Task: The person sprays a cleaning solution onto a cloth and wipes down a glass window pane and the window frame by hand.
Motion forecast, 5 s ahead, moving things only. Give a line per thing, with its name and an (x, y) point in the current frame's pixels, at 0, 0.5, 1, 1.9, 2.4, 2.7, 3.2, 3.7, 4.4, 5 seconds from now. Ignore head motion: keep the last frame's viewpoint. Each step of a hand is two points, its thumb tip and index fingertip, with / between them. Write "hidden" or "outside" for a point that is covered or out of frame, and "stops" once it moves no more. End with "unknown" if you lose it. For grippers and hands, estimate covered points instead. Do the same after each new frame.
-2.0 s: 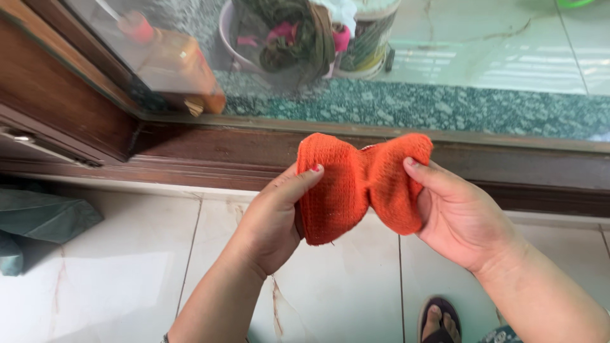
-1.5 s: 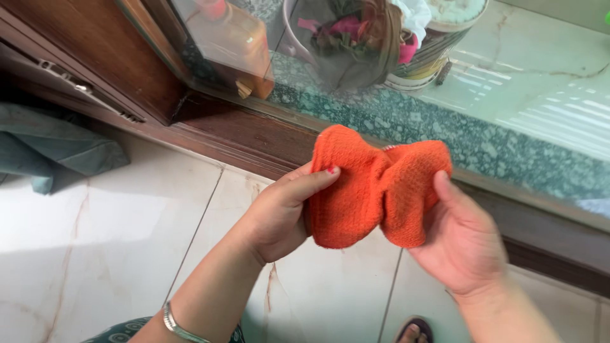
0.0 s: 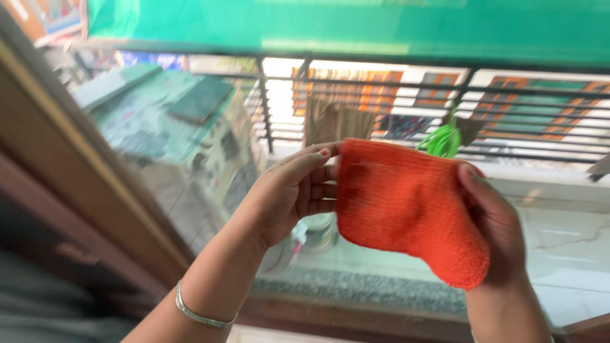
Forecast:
orange knitted cloth: (412, 205) (607, 65) outside outside outside outside outside outside outside (596, 222)
left hand: (322, 153)/(350, 148) (461, 75)/(470, 60) (477, 25)/(491, 14) (503, 41)/(504, 22) outside outside outside outside outside (532, 221)/(527, 209)
right hand: (469, 167)/(447, 164) (561, 98)/(584, 56) outside outside outside outside outside outside outside (555, 226)/(581, 200)

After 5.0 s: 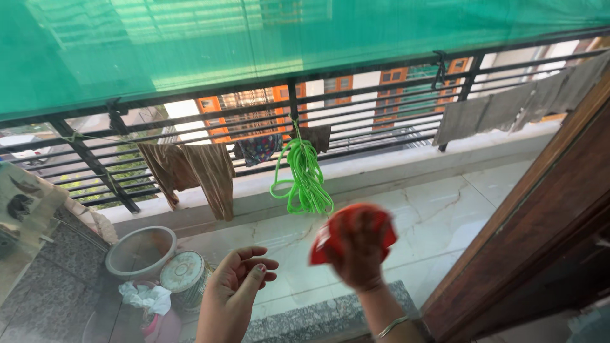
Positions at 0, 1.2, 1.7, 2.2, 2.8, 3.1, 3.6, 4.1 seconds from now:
orange knitted cloth: (354, 236) (383, 274) (414, 277) (381, 306) (415, 308) (369, 324) (326, 324) (324, 305)
left hand: (261, 268)/(265, 252) (294, 318)/(303, 313) (304, 323)/(311, 321) (321, 323)/(326, 322) (314, 327)/(319, 326) (302, 327)/(309, 327) (277, 324)/(281, 323) (242, 324)/(248, 322)
right hand: (325, 248)/(338, 218) (381, 277)/(413, 265) (438, 278)/(437, 271) (388, 296)/(403, 291) (427, 293)/(418, 280) (388, 314)/(373, 308) (345, 311)/(336, 303) (327, 299)/(346, 297)

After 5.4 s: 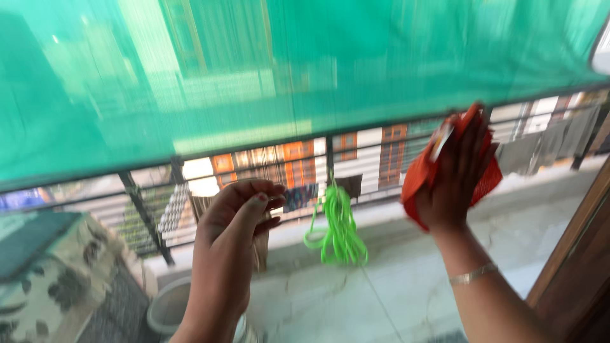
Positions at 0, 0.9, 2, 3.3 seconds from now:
orange knitted cloth: (452, 170) (383, 147) (383, 158) outside
left hand: (257, 198)/(272, 187) (296, 159)/(293, 127) (299, 161)/(290, 124) outside
right hand: (412, 166)/(444, 129) (345, 161)/(352, 115) (346, 165)/(356, 121) outside

